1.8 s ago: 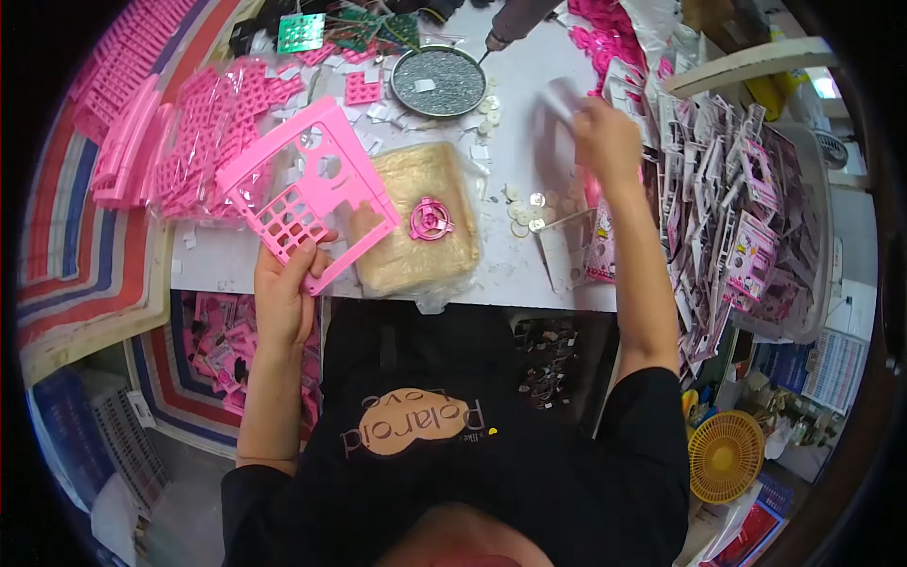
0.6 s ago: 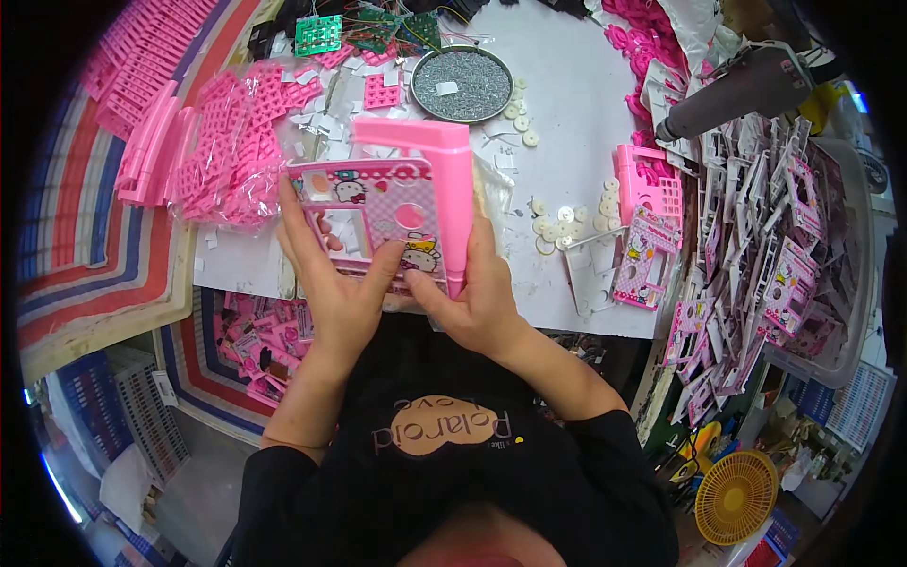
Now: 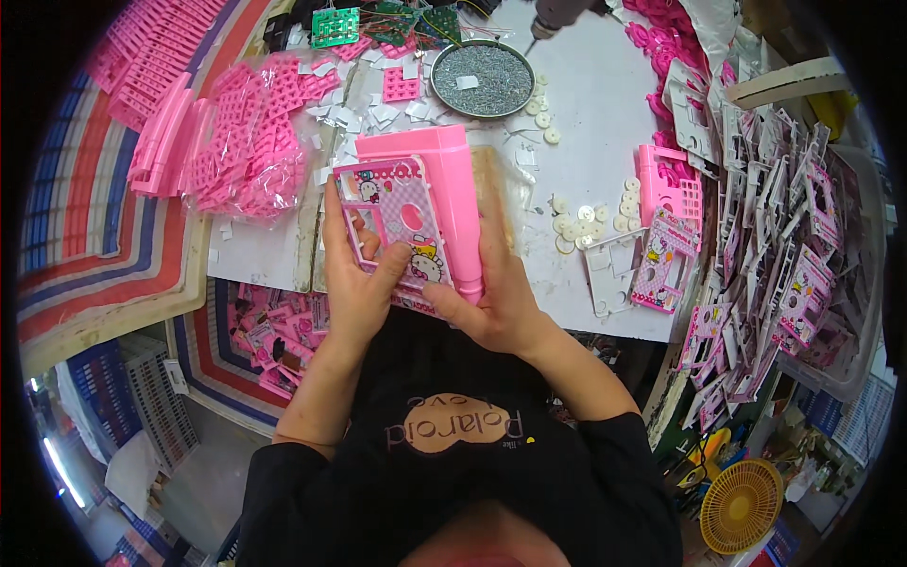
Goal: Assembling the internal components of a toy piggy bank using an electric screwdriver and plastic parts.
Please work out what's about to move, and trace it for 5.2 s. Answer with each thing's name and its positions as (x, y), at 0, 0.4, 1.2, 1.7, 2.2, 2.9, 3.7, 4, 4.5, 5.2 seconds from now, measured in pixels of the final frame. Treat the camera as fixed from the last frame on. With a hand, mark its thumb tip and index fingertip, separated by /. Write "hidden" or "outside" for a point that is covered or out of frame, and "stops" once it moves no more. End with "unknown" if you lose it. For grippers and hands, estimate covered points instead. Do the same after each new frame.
pink plastic housing frame: (419, 210) (408, 213) (408, 203) (424, 204) (460, 230) (441, 222) stops
Hello Kitty printed faceplate: (394, 230) (396, 236) (401, 218) (414, 225) (456, 228) (438, 221) stops
small white plastic gear: hidden hidden hidden hidden hidden hidden (571, 135) (551, 178) (478, 318) (471, 266)
left hand: (407, 244)/(334, 182) (371, 229)/(326, 186) (293, 172)/(351, 169) (303, 197)/(354, 178) (387, 274)/(389, 249) (388, 289)/(397, 269) (458, 356)/(462, 337) (478, 333)/(476, 355) (465, 336)/(456, 326) (425, 281)/(431, 248)
right hand: (425, 296)/(447, 216) (438, 310)/(436, 221) (453, 298)/(449, 239) (464, 300)/(453, 260) (505, 193)/(483, 155) (482, 220)/(474, 152) (572, 145)/(578, 139) (510, 281)/(496, 269) (486, 319)/(483, 302) (479, 228)/(484, 213)

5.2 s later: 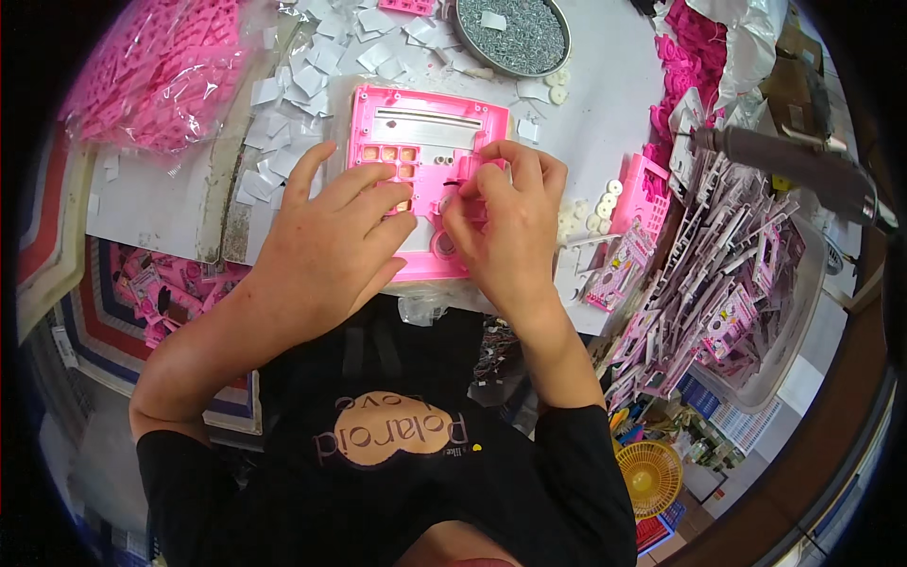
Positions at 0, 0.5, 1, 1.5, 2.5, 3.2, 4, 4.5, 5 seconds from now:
small white plastic gear: (452, 253) (451, 207) stops
gray electric screwdriver: (801, 167) (778, 134) (746, 97) (728, 334) (716, 344) (715, 350) (660, 264) (624, 244) (708, 375)
left hand: (386, 260)/(405, 221) (495, 31)/(485, 34) (513, 17)/(490, 16) (462, 256)/(465, 251) (449, 260)/(453, 257) (452, 273)/(458, 270) (429, 233)/(434, 220) (431, 229)/(435, 219) (453, 284)/(460, 267)
right hand: (459, 199)/(473, 184) (504, 191)/(532, 160) (776, 91)/(758, 29) (688, 368)/(721, 290) (650, 376)/(679, 307) (634, 377)/(671, 305) (532, 224)/(563, 183) (486, 220)/(512, 181) (647, 418)/(679, 329)

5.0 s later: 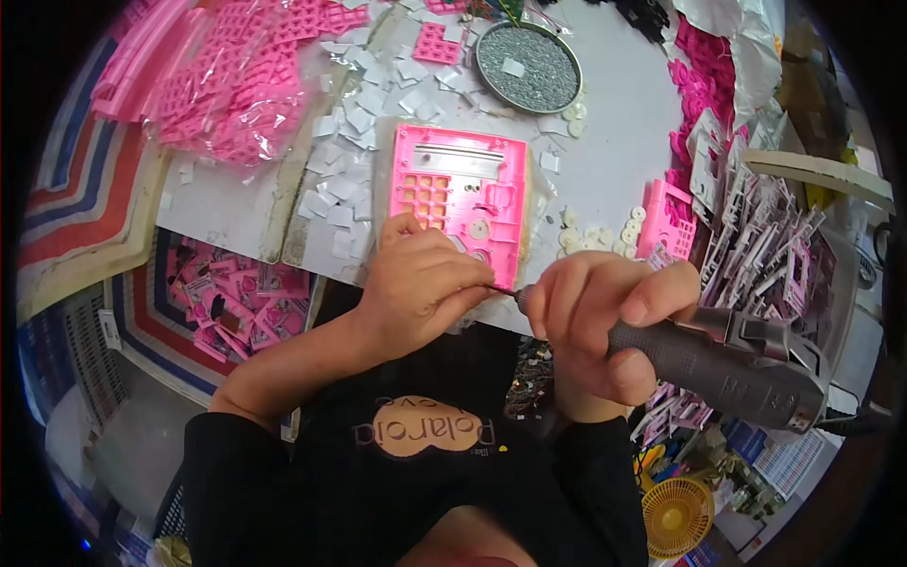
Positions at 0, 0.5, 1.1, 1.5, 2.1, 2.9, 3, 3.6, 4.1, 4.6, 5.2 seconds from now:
gray electric screwdriver: (694, 354) (736, 276) (764, 75) stops
pink button keypad: hidden hidden (311, 2) (399, 168) (432, 205) stops
green and brown keypad circuit board with wires: hidden outside outside outside outside outside outside outside (375, 77) (307, 154) (305, 163)
green and brown circuit board with wires: hidden outside outside outside outside outside outside outside (440, 10) (418, 22) (392, 37)
small white backing paper: hidden hidden hidden hidden hidden hidden hidden hidden (431, 61) (494, 123) hidden
left hand: (479, 296)/(483, 279) (427, 119)/(424, 89) (287, 6)/outside (352, 203)/(330, 138) (312, 226)/(315, 190) (334, 26)/(340, 22) outside outside (276, 159)/(232, 97) (299, 176)/(320, 153) (278, 180)/(324, 142)
right hand: (624, 389)/(646, 300) (692, 258)/(698, 207) (743, 240)/(795, 252) (417, 162)/(420, 118) (425, 201)/(411, 173) (416, 305)/(417, 203) (412, 307)/(413, 204) (421, 280)/(418, 200) (376, 72)/(376, 65) (365, 112)/(346, 98) (385, 162)/(375, 165)

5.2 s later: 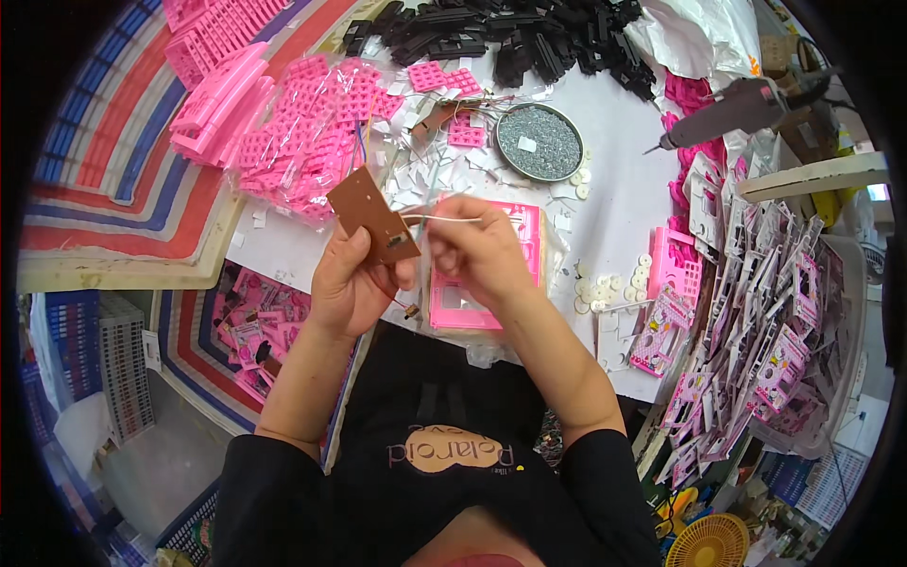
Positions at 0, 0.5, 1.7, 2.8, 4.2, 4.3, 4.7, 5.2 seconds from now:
gray electric screwdriver: (727, 115) (727, 115) (727, 115) (727, 115) (572, 197) (567, 196) (558, 189) (567, 268)
green and brown keypad circuit board with wires: (373, 217) (404, 265) (471, 261) (461, 261) (470, 261) stops
left hand: (352, 227)/(386, 204) (392, 277)/(408, 250) (458, 363)/(477, 327) (445, 315)/(451, 275) (457, 298)/(455, 290) (456, 297)/(455, 291) (460, 299)/(455, 293) (460, 319)/(452, 316)
right hand: (430, 221)/(422, 224) (476, 282)/(470, 262) (467, 259)/(462, 230) (587, 272)/(603, 239) (500, 203)/(510, 186) (494, 205)/(506, 191) (491, 210)/(501, 188) (572, 337)/(558, 276)

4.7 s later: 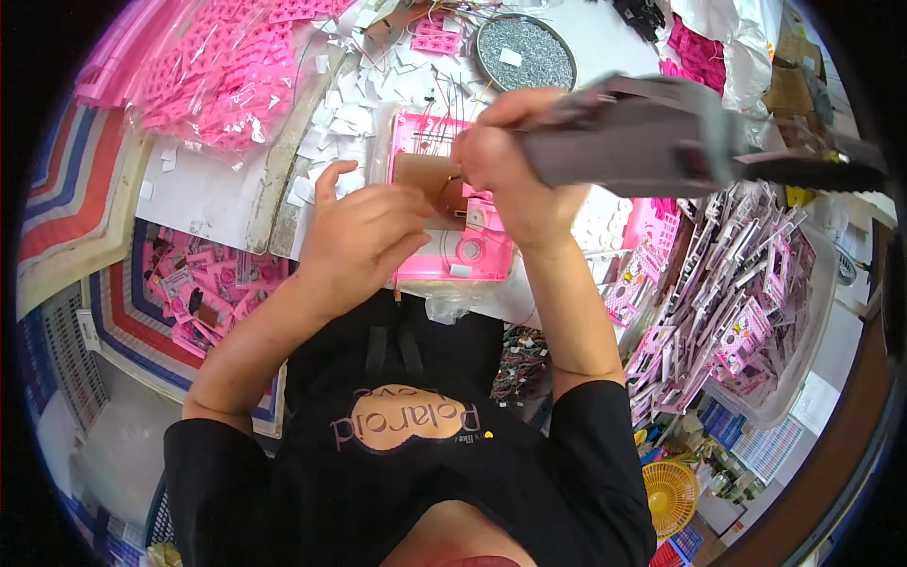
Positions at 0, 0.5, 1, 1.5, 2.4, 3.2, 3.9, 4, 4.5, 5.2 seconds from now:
gray electric screwdriver: (616, 142) (682, 315) (654, 285) (596, 251) (596, 254) (609, 273) (537, 139) (531, 130) (722, 74) (722, 74)
left hand: (417, 243)/(411, 237) (421, 274)/(412, 272) (388, 254)/(377, 255) (387, 251)/(374, 243) (381, 231)/(364, 236) (406, 247)/(402, 239) (405, 260)/(403, 234) (406, 262)/(404, 236) (447, 279)/(461, 263) (391, 230)/(395, 229)
right hand: (480, 141)/(499, 114) (633, 384)/(623, 291) (549, 291)/(565, 222) (470, 235)/(489, 193) (464, 230)/(484, 195) (481, 285)/(499, 222) (389, 139)/(404, 124) (385, 137)/(399, 127) (567, 135)/(630, 81) (420, 241)/(411, 234)

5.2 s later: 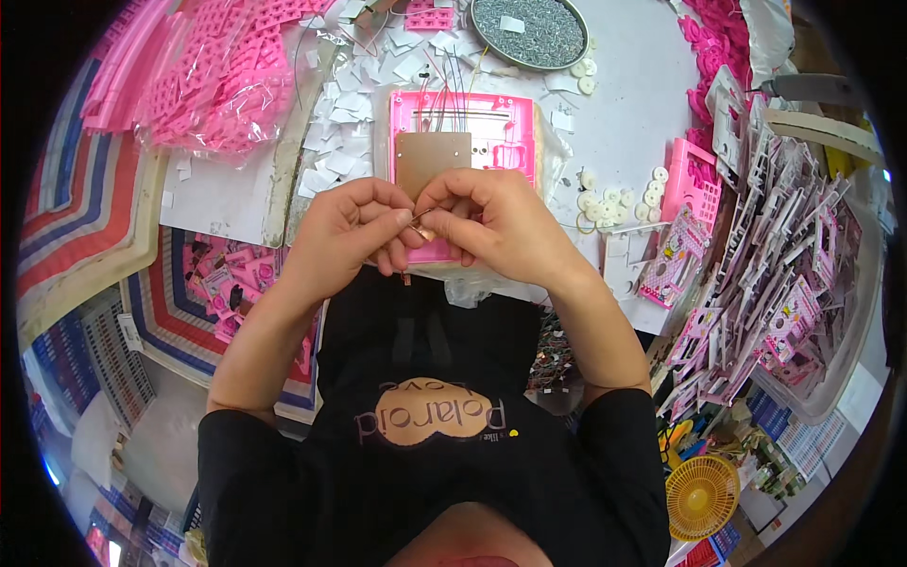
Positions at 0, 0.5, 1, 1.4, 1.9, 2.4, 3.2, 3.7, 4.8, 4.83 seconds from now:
small white backing paper: hidden hidden hidden hidden hidden hidden hidden (439, 213) (287, 152) (279, 157)
left hand: (401, 212)/(408, 210) (405, 230)/(411, 230) (411, 227)/(418, 225) (411, 225)/(412, 220) (403, 229)/(401, 220) (407, 229)/(413, 227) (428, 213)/(432, 210) (417, 224)/(411, 217) (333, 178)/(314, 168) (327, 191)/(301, 177)
right hand: (431, 220)/(423, 214) (427, 221)/(429, 216) (434, 218)/(429, 213) (428, 219)/(428, 212) (433, 224)/(433, 217) (435, 219)/(438, 202) (444, 249)/(441, 236) (455, 247)/(453, 233) (443, 256)/(433, 234) (443, 256)/(433, 234)

